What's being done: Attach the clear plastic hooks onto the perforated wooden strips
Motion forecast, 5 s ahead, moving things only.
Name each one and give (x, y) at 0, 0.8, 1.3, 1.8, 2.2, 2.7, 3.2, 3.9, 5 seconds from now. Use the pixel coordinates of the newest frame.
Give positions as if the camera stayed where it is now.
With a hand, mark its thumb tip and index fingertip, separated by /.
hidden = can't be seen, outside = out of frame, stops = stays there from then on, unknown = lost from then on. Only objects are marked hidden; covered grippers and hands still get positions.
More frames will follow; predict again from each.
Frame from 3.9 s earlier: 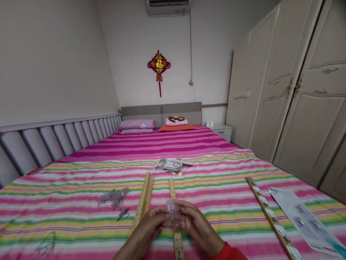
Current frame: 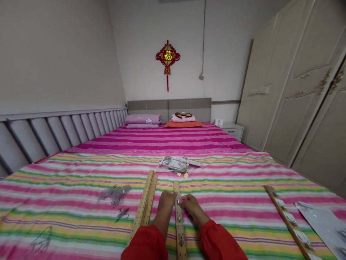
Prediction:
clear plastic adhesive hook: hidden hidden hidden hidden (129, 209) (137, 217) (153, 208) (172, 205) (179, 183)

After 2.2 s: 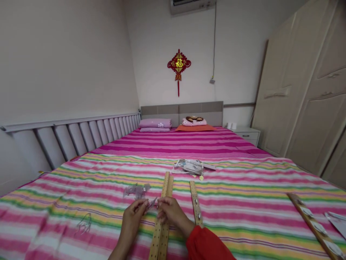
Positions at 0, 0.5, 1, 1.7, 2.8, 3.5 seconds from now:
clear plastic adhesive hook: (154, 203) (161, 211) (176, 203) (193, 203) (195, 184) (194, 187)
left hand: (149, 202)/(149, 202) (143, 203)/(142, 204) (167, 201)/(166, 200) (189, 201)/(187, 203) (194, 184)/(193, 185) (192, 185)/(191, 187)
right hand: (156, 201)/(157, 204) (160, 209)/(163, 208) (177, 202)/(180, 202) (194, 201)/(192, 197) (198, 188)/(201, 192) (197, 187)/(199, 191)

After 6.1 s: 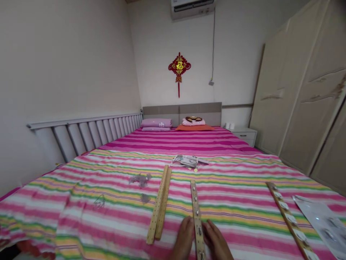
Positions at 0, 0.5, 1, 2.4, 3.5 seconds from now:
clear plastic adhesive hook: hidden hidden hidden (150, 202) (136, 202)
perforated wooden strip with hooks: (197, 218) (196, 214) (194, 208) stops
left hand: (194, 219)/(195, 217) (144, 201)/(141, 202) (144, 200)/(142, 203) (148, 201)/(148, 200) (134, 204)/(132, 203)
right hand: (208, 223)/(205, 219) (202, 220)/(201, 222) (163, 205)/(162, 206) (155, 198)/(154, 199) (152, 198)/(150, 200)

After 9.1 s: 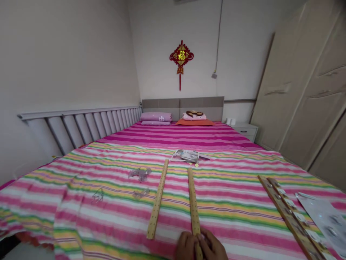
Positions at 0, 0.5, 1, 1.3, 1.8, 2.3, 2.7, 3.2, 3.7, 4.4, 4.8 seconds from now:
clear plastic adhesive hook: (138, 195) (147, 198) (159, 202) (169, 205) (181, 207) (184, 215) (204, 212) (203, 215) (205, 229) outside (208, 243)
clear plastic adhesive hook: (145, 192) (145, 192) (147, 182) (167, 195) (177, 195) (175, 195) (174, 196) (176, 202) stops
left hand: (206, 256)/(202, 246) (146, 197)/(146, 188) (152, 184)/(151, 179) (163, 190)/(167, 186) (173, 188)/(177, 186) (174, 189)/(175, 189) (177, 194)/(173, 198) (201, 213)/(198, 210) (198, 225)/(196, 212) (206, 254)/(209, 249) (192, 231)/(191, 231)

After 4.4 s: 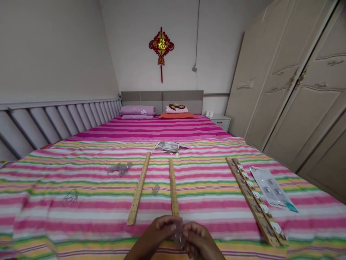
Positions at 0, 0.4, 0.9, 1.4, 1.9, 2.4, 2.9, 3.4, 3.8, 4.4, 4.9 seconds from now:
clear plastic adhesive hook: (178, 231) (179, 216) (175, 218) stops
clear plastic adhesive hook: (156, 190) (156, 190) (156, 190) (156, 190) (156, 190) (156, 190) (155, 190) (174, 197) (177, 201) (181, 205) (176, 198)
left hand: (177, 225)/(181, 222) (168, 211)/(168, 211) (173, 212)/(173, 211) (174, 208)/(173, 206) (173, 208)/(171, 207) (170, 200)/(170, 207) (156, 190)/(153, 196) (164, 197)/(168, 198) (169, 205)/(174, 206) (174, 201)/(179, 203) (170, 194)/(171, 194)
right hand: (183, 229)/(183, 235) (181, 210)/(184, 215) (180, 214)/(180, 218) (179, 212)/(181, 218) (176, 216)/(183, 223) (180, 221)/(185, 228) (184, 209)/(185, 216) (189, 195)/(187, 204) (183, 199)/(182, 207) (182, 200)/(185, 205) (178, 196)/(180, 201)

